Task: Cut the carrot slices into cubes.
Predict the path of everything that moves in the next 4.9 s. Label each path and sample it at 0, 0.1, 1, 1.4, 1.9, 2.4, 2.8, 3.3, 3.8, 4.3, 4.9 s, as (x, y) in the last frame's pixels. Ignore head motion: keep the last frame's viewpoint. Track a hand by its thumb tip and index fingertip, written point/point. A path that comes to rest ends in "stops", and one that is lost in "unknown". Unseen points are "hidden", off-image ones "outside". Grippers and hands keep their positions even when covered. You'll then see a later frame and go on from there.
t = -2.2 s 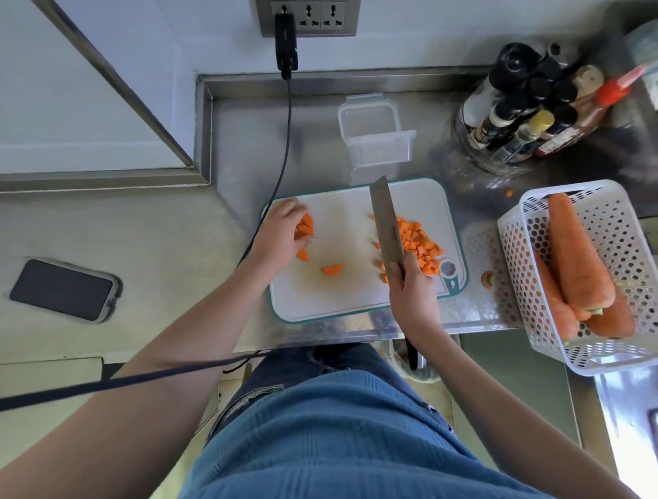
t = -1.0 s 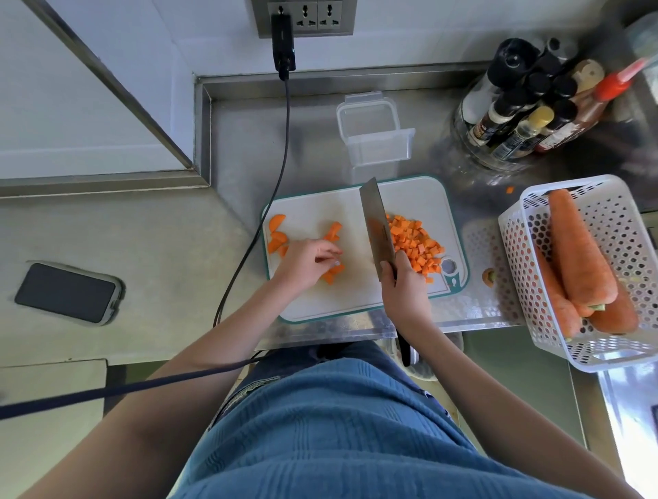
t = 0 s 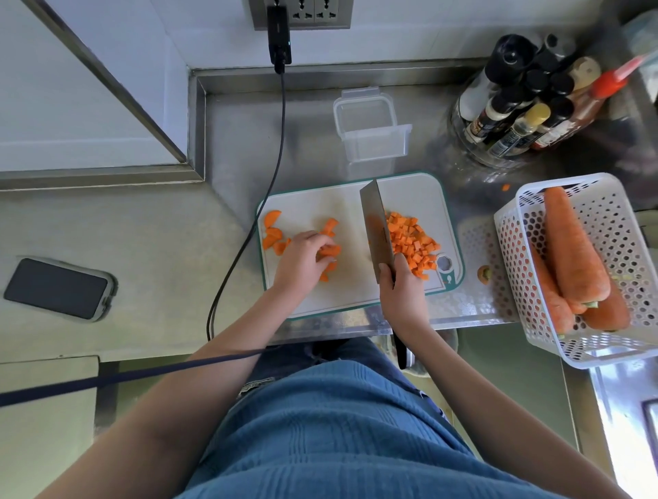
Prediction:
cleaver with black handle: (377, 233) (379, 234) (384, 230) (381, 231) (381, 231) (379, 230) (378, 230) (378, 230) (361, 235) (351, 235) (344, 232)
bunch of carrot slices: (328, 252) (329, 252) (333, 257) (334, 255) (337, 260) (331, 263) (329, 253) (338, 259) (338, 262) (338, 261) (333, 264)
left hand: (332, 258)/(334, 247) (334, 255)/(335, 244) (326, 263)/(326, 262) (331, 262)/(330, 252) (326, 268)/(335, 260) (307, 240)/(322, 221) (324, 239)/(325, 231) (348, 253)/(334, 250) (334, 260)/(335, 253) (341, 267)/(342, 249) (327, 253)/(327, 259)
right hand: (386, 265)/(388, 275) (387, 266)/(389, 276) (390, 262)/(390, 270) (388, 263)/(389, 272) (387, 263)/(389, 274) (386, 263)/(388, 273) (385, 262)/(386, 273) (383, 261)/(384, 272) (370, 267)/(371, 275) (361, 267)/(363, 275) (355, 264)/(357, 269)

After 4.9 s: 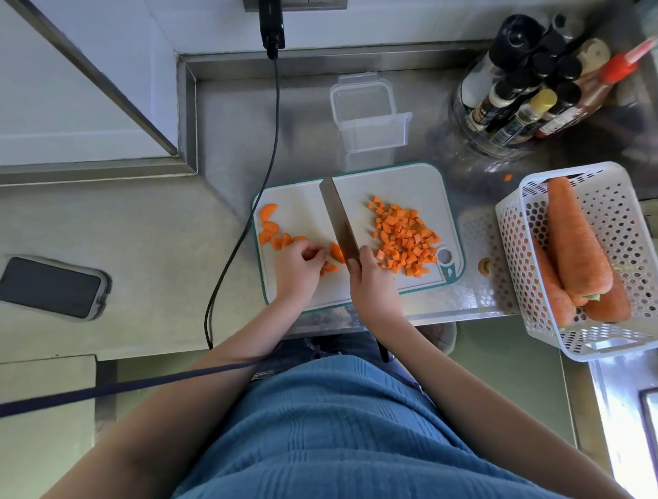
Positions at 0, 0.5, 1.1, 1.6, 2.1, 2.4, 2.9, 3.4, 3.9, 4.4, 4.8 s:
cleaver with black handle: (342, 226) (337, 225) (330, 233) (340, 227) (333, 228) (373, 221) (408, 216) (377, 221) (335, 230) (336, 233) (398, 211)
bunch of carrot slices: (331, 259) (327, 262) (327, 262) (327, 262) (330, 260) (344, 253) (368, 247) (336, 260) (329, 261) (329, 261) (335, 257)
left hand: (325, 248)/(325, 253) (316, 197)/(308, 234) (320, 205)/(315, 229) (313, 223)/(306, 247) (321, 233)/(311, 255) (343, 236)/(343, 236) (363, 252)/(367, 238) (330, 257)/(345, 251) (319, 203)/(308, 228) (329, 205)/(317, 226) (339, 274)/(345, 236)
right hand: (353, 259)/(356, 263) (349, 258)/(353, 263) (346, 264)/(351, 266) (357, 259)/(360, 263) (350, 259)/(354, 262) (388, 254)/(389, 266) (412, 247)/(413, 263) (389, 253)/(391, 264) (353, 259)/(360, 267) (352, 263)/(357, 266) (405, 243)/(407, 256)

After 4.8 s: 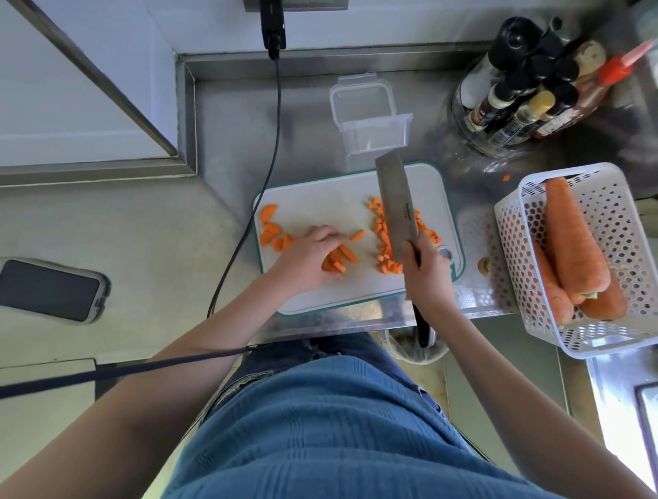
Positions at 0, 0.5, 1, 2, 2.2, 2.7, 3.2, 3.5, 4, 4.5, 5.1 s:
cleaver with black handle: (400, 212) (378, 223) (368, 216) (409, 221) (402, 223) (363, 229) (380, 227) (372, 228) (368, 223) (349, 225) (359, 221)
bunch of carrot slices: (337, 257) (347, 250) (351, 254) (361, 241) (340, 256) (341, 255) (341, 257) (334, 256) (342, 249) stops
left hand: (340, 275)/(346, 237) (350, 261)/(343, 245) (351, 266)/(350, 248) (357, 245)/(355, 239) (341, 241)/(341, 238) (342, 270)/(340, 235) (339, 255)/(336, 252) (336, 273)/(333, 229) (347, 263)/(344, 235) (338, 255)/(339, 246) (350, 258)/(342, 239)
right hand: (407, 244)/(409, 256) (388, 252)/(389, 257) (380, 244)/(382, 248) (409, 249)/(409, 261) (404, 249)/(403, 260) (368, 265)/(369, 265) (382, 259)/(384, 270) (376, 263)/(377, 273) (372, 258)/(373, 267) (366, 272)/(364, 266) (368, 255)/(369, 264)

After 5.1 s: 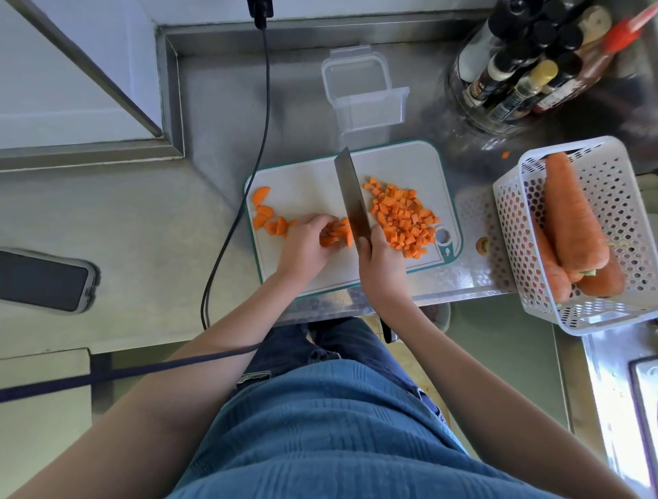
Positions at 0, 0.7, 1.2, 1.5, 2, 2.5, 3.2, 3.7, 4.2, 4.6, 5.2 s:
cleaver with black handle: (355, 202) (349, 206) (348, 204) (341, 206) (346, 203) (339, 207) (383, 217) (357, 220) (364, 220) (376, 212) (342, 224)
bunch of carrot slices: (336, 233) (341, 233) (334, 233) (331, 232) (326, 238) (326, 240) (344, 238) (328, 250) (337, 257) (319, 253) (315, 253)
left hand: (346, 241)/(337, 222) (336, 237)/(335, 237) (332, 236)/(334, 234) (332, 236)/(331, 235) (329, 239)/(322, 235) (330, 248)/(323, 245) (348, 240)/(344, 235) (323, 232)/(317, 239) (341, 260)/(341, 254) (329, 258)/(321, 231) (308, 264)/(309, 231)
right hand: (364, 237)/(366, 246) (367, 250)/(367, 235) (356, 241)/(360, 238) (357, 253)/(355, 242) (354, 244)/(360, 235) (355, 244)/(356, 237) (393, 251)/(396, 266) (376, 252)/(381, 255) (380, 255)/(386, 262) (390, 244)/(396, 252) (355, 258)/(359, 265)

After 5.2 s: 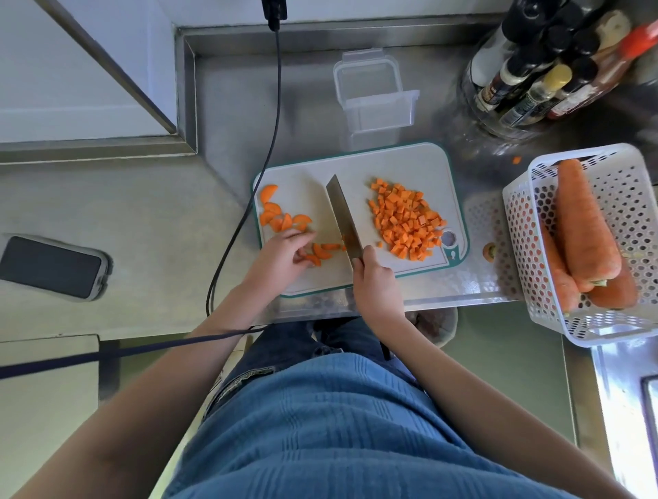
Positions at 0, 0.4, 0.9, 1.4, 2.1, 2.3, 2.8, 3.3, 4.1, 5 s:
cleaver with black handle: (347, 223) (346, 216) (355, 211) (347, 212) (350, 207) (340, 210) (349, 204) (337, 210) (339, 208) (368, 203)
bunch of carrot slices: (320, 252) (332, 251) (336, 255) (335, 253) (336, 250) (330, 248) (336, 249) (330, 250) (330, 250) hidden
left hand: (312, 262)/(315, 230) (335, 260)/(333, 243) (337, 265)/(335, 244) (338, 259)/(333, 251) (335, 249)/(335, 244) (335, 248)/(334, 248) (327, 250)/(326, 251) (329, 253)/(324, 253) (330, 254)/(328, 253) (296, 238)/(267, 187)
right hand: (358, 258)/(362, 265) (354, 250)/(360, 260) (358, 248)/(363, 256) (361, 254)/(362, 255) (356, 243)/(361, 253) (351, 251)/(353, 256) (357, 242)/(362, 252) (346, 247)/(351, 255) (349, 244)/(353, 252) (375, 235)/(378, 246)

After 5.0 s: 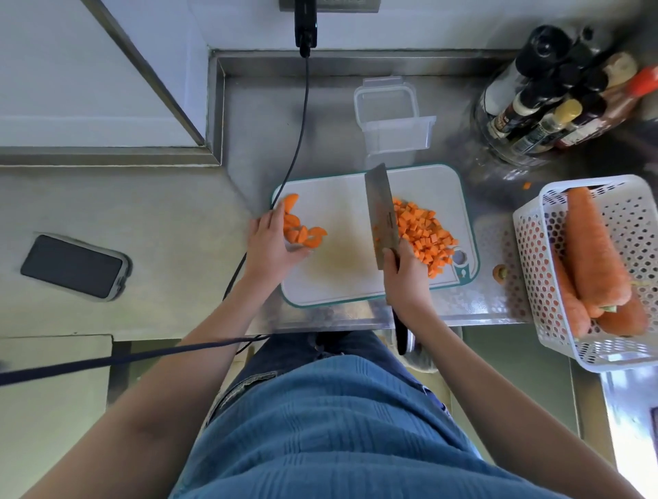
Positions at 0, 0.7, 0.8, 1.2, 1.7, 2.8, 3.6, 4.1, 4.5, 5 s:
cleaver with black handle: (383, 219) (385, 224) (387, 223) (387, 227) (391, 232) (387, 235) (389, 231) (400, 229) (402, 230) (370, 221)
bunch of carrot slices: (299, 227) (319, 229) (322, 233) (348, 246) (338, 250) (347, 247) (353, 247) (354, 254) (350, 256) (344, 255)
left hand: (311, 249)/(287, 200) (340, 247)/(322, 210) (348, 246)/(334, 203) (354, 243)/(352, 220) (304, 248)/(312, 236) (346, 246)/(354, 235) (350, 244)/(347, 243) (360, 246)/(359, 223) (351, 259)/(362, 236) (341, 251)/(333, 229)
right hand: (389, 250)/(392, 261) (392, 255)/(393, 266) (395, 255)/(396, 266) (395, 258)/(399, 271) (394, 263)/(396, 274) (388, 264)/(389, 277) (389, 258)/(388, 271) (394, 256)/(391, 268) (396, 258)/(394, 271) (370, 252)/(371, 263)

